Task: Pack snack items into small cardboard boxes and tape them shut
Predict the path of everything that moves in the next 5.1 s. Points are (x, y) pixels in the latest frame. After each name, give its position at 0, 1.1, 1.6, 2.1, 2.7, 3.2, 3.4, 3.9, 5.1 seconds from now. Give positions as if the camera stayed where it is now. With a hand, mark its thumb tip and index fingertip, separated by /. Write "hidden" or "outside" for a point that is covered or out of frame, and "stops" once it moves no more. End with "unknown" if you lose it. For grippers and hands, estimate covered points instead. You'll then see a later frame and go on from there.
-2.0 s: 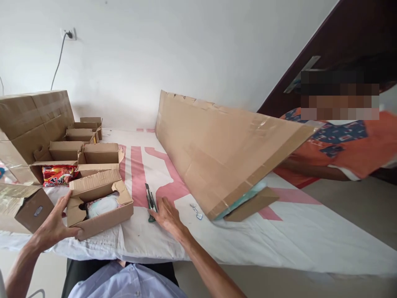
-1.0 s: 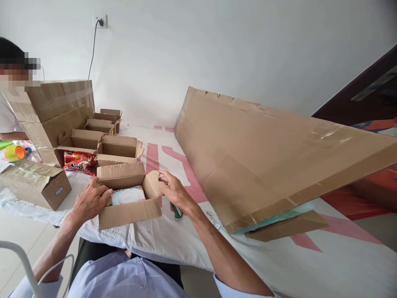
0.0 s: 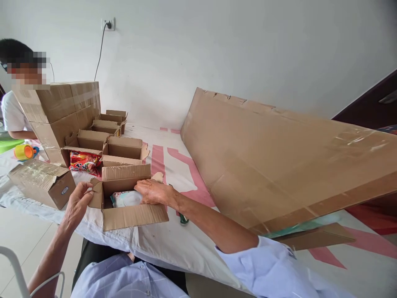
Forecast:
small open cardboard box: (131, 199) (133, 201) (131, 199) (150, 215) (147, 212) stops
pink and blue wet wipes pack: (127, 199) hidden (117, 196) (136, 191) (150, 184) (140, 170) (128, 167) (127, 169) (131, 166)
left hand: (96, 191)/(94, 189) (114, 223)/(106, 179) (109, 216)/(103, 176) (120, 227)/(116, 184) (132, 191)/(130, 155) (123, 167)/(122, 164) (116, 162)/(119, 165) (118, 174)/(119, 168) (113, 147)/(115, 146)

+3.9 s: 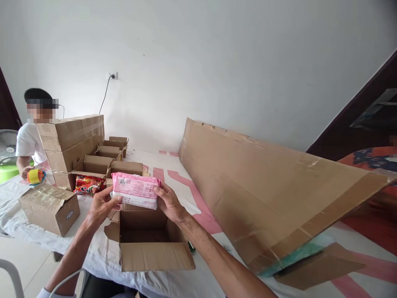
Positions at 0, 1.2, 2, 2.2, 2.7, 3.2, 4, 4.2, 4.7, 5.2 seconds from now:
pink and blue wet wipes pack: (136, 190) (138, 188) (138, 180) (136, 183) (130, 172) (132, 172) (132, 164) (133, 162) (137, 165) (141, 152)
left hand: (125, 196)/(125, 191) (121, 172)/(122, 171) (139, 200)/(133, 175) (127, 191)/(121, 169) (122, 174)/(123, 167) (123, 178)/(124, 169) (119, 172)/(124, 161) (119, 169)/(125, 160) (129, 173)/(130, 158) (127, 150)/(131, 141)
right hand: (153, 186)/(145, 182) (151, 192)/(143, 190) (151, 188)/(144, 178) (152, 179)/(147, 173) (144, 171)/(139, 170) (147, 170)/(141, 171) (147, 161)/(142, 163) (147, 160)/(142, 160) (148, 172)/(142, 161) (149, 165)/(149, 138)

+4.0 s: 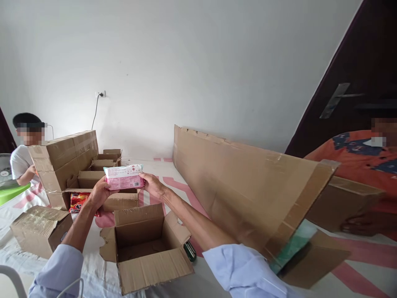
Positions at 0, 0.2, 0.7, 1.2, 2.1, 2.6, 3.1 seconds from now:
pink and blue wet wipes pack: (124, 177) (124, 175) (128, 178) (129, 166) (143, 169) (163, 173) (157, 174)
small open cardboard box: (121, 199) (121, 199) (121, 199) (121, 199) (121, 199) (124, 193) (126, 188)
left hand: (112, 187)/(116, 176) (111, 184)/(116, 174) (120, 187)/(121, 172) (114, 167)/(119, 156) (122, 186)/(122, 174) (122, 212)/(123, 204) (121, 198)/(123, 191)
right hand: (137, 173)/(133, 176) (137, 172)/(133, 173) (138, 185)/(132, 174) (136, 178)/(134, 152) (147, 180)/(146, 164) (163, 180)/(166, 176) (158, 181)/(160, 175)

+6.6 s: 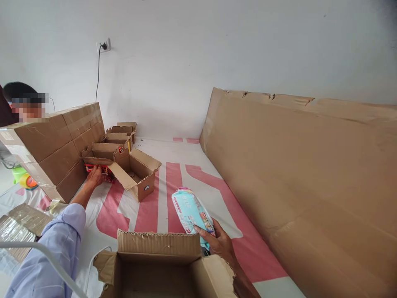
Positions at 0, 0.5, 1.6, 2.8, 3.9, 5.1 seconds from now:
pink and blue wet wipes pack: (194, 214) (194, 215) (195, 215) (198, 215) (116, 199) hidden
small open cardboard box: (136, 174) (136, 174) (136, 174) (141, 180) (95, 177) (95, 171)
left hand: (105, 176)/(103, 169) (102, 178)/(102, 173) (106, 178)/(105, 169) (135, 196)/(139, 186) (92, 189)/(96, 180) unknown
right hand: (194, 227)/(197, 217) (195, 227)/(198, 218) (195, 226)/(198, 218) (198, 226)/(200, 218) (127, 212)/(124, 189) (211, 222)/(212, 210)

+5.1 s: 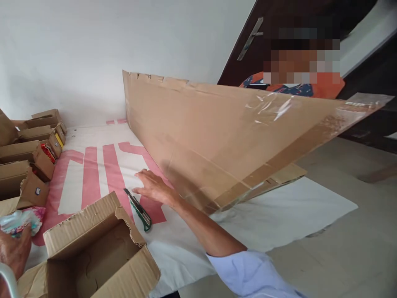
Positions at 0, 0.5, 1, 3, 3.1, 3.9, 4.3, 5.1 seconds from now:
small taped cardboard box: outside outside outside outside outside (50, 281) (68, 272) (73, 268)
right hand: (134, 187)/(134, 179) (149, 181)/(146, 183) (144, 212)/(146, 215) (87, 215)/(91, 211) (82, 233)/(88, 226) outside/(70, 273) (95, 254)/(96, 246) (123, 232)/(128, 234)

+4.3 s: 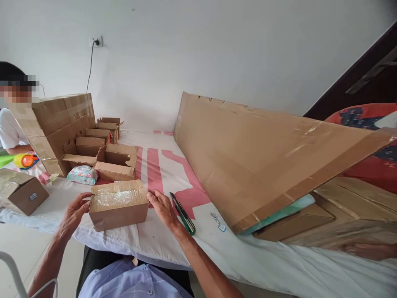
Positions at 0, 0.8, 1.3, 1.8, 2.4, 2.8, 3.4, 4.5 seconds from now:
green utility knife: (183, 214) (181, 207) (180, 204) (139, 200) (123, 203) (122, 201) (119, 193) hidden
small taped cardboard box: (119, 204) (122, 204) (124, 207) (123, 210) (124, 211) (126, 210) (123, 208) (124, 203)
left hand: (91, 199)/(94, 195) (99, 200)/(100, 197) (101, 206)/(102, 200) (101, 215)/(105, 201) (102, 218)/(105, 203) (102, 218)/(105, 202) (100, 210)/(104, 197) (105, 221)/(104, 183)
right hand: (147, 192)/(143, 195) (162, 197)/(164, 203) (183, 211)/(181, 209) (145, 209)/(141, 203) (132, 207)/(123, 204) (131, 203)/(122, 201) (125, 194)/(125, 196) (151, 195)/(149, 185)

